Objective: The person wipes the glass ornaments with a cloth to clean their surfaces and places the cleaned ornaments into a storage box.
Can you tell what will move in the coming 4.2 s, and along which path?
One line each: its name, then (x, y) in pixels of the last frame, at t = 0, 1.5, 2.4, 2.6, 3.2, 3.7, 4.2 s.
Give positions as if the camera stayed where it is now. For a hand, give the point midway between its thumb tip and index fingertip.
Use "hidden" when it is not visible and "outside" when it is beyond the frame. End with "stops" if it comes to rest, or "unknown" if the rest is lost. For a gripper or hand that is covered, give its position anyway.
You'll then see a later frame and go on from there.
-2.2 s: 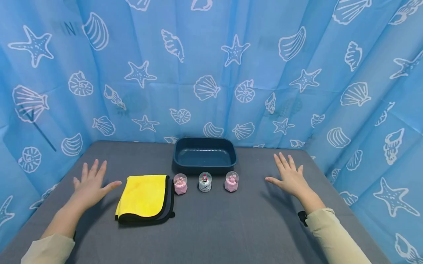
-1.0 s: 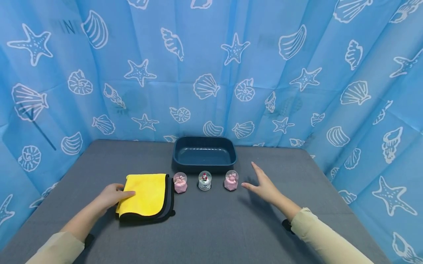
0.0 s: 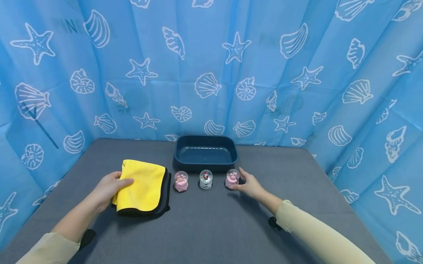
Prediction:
yellow cloth with black trim: (142, 188) (141, 165) (156, 155) (162, 154) (176, 152) (185, 153) (192, 153)
snow globe with pink base: (232, 179) (234, 172) (226, 160) (223, 158) (217, 158) (211, 161) (210, 162)
left hand: (135, 179) (135, 154) (150, 144) (156, 142) (170, 142) (182, 143) (191, 141)
right hand: (238, 177) (237, 170) (228, 157) (225, 155) (217, 155) (216, 159) (213, 157)

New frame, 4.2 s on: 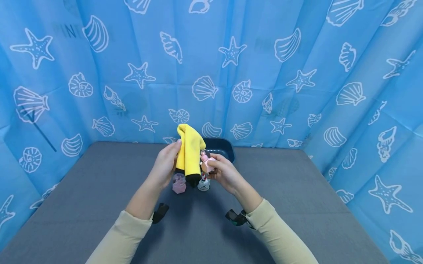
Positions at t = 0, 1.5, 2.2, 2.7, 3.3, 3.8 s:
yellow cloth with black trim: (190, 154) (192, 161) (192, 163) (196, 161) (191, 164) (195, 161)
left hand: (189, 143) (195, 150) (195, 152) (199, 149) (194, 152) (196, 149)
right hand: (210, 158) (206, 162) (205, 166) (207, 163) (207, 168) (210, 159)

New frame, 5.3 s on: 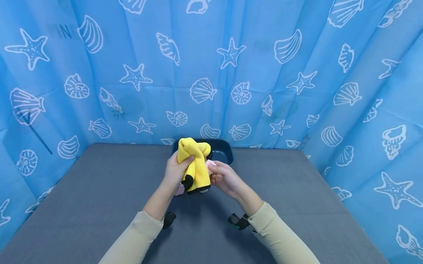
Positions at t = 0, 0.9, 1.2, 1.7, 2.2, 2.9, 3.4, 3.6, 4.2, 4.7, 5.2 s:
yellow cloth with black trim: (195, 164) (198, 170) (195, 168) (196, 168) (201, 176) (203, 177) (196, 177) (193, 176) (200, 182) (197, 182) (200, 178)
snow globe with pink base: (210, 166) (211, 171) (210, 173) (213, 170) (215, 179) (216, 176) (215, 172) (217, 171) (215, 173) (215, 176) (216, 173)
left hand: (196, 153) (203, 157) (198, 155) (197, 154) (205, 161) (205, 163) (195, 161) (192, 160) (205, 167) (199, 167) (201, 163)
right hand: (210, 166) (210, 171) (210, 173) (214, 171) (213, 181) (215, 171) (216, 170) (219, 168) (215, 166) (215, 174) (216, 173)

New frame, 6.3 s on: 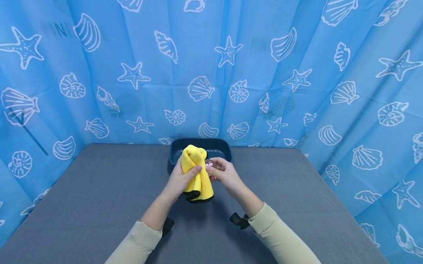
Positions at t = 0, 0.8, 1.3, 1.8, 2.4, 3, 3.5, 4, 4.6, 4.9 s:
yellow cloth with black trim: (197, 173) (192, 172) (196, 176) (194, 174) (194, 175) (192, 176) (191, 179) (195, 179) (189, 176) (191, 175)
left hand: (202, 160) (195, 158) (201, 161) (198, 161) (201, 164) (197, 163) (196, 165) (203, 165) (192, 161) (195, 163)

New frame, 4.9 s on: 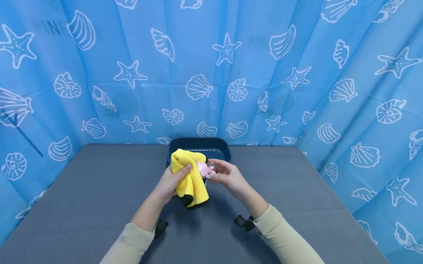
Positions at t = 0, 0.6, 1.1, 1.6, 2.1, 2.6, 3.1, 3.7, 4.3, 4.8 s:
yellow cloth with black trim: (190, 176) (190, 178) (193, 179) (188, 176) (192, 180) (192, 181) (190, 181) (194, 182) (197, 180) (197, 179)
right hand: (212, 167) (212, 170) (212, 166) (215, 166) (212, 170) (216, 169) (216, 168) (216, 165) (218, 162) (219, 159)

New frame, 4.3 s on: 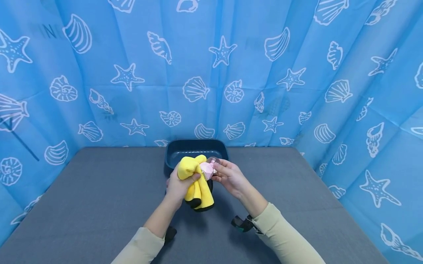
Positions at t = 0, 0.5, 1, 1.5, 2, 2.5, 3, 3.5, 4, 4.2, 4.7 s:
yellow cloth with black trim: (195, 182) (194, 181) (185, 181) (160, 177) (139, 175) (134, 177) (131, 179) (129, 180) (126, 180) stops
snow globe with pink base: (210, 168) (210, 167) (211, 168) (217, 156) (216, 154) (215, 156) stops
left hand: (199, 167) (198, 166) (190, 166) (160, 161) (136, 160) (132, 163) (129, 164) (126, 164) (121, 164) (122, 165) (118, 167)
right hand: (216, 163) (216, 161) (218, 161) (223, 149) (220, 148) (218, 153) (217, 155) (220, 152) (225, 150) (227, 150) (223, 159)

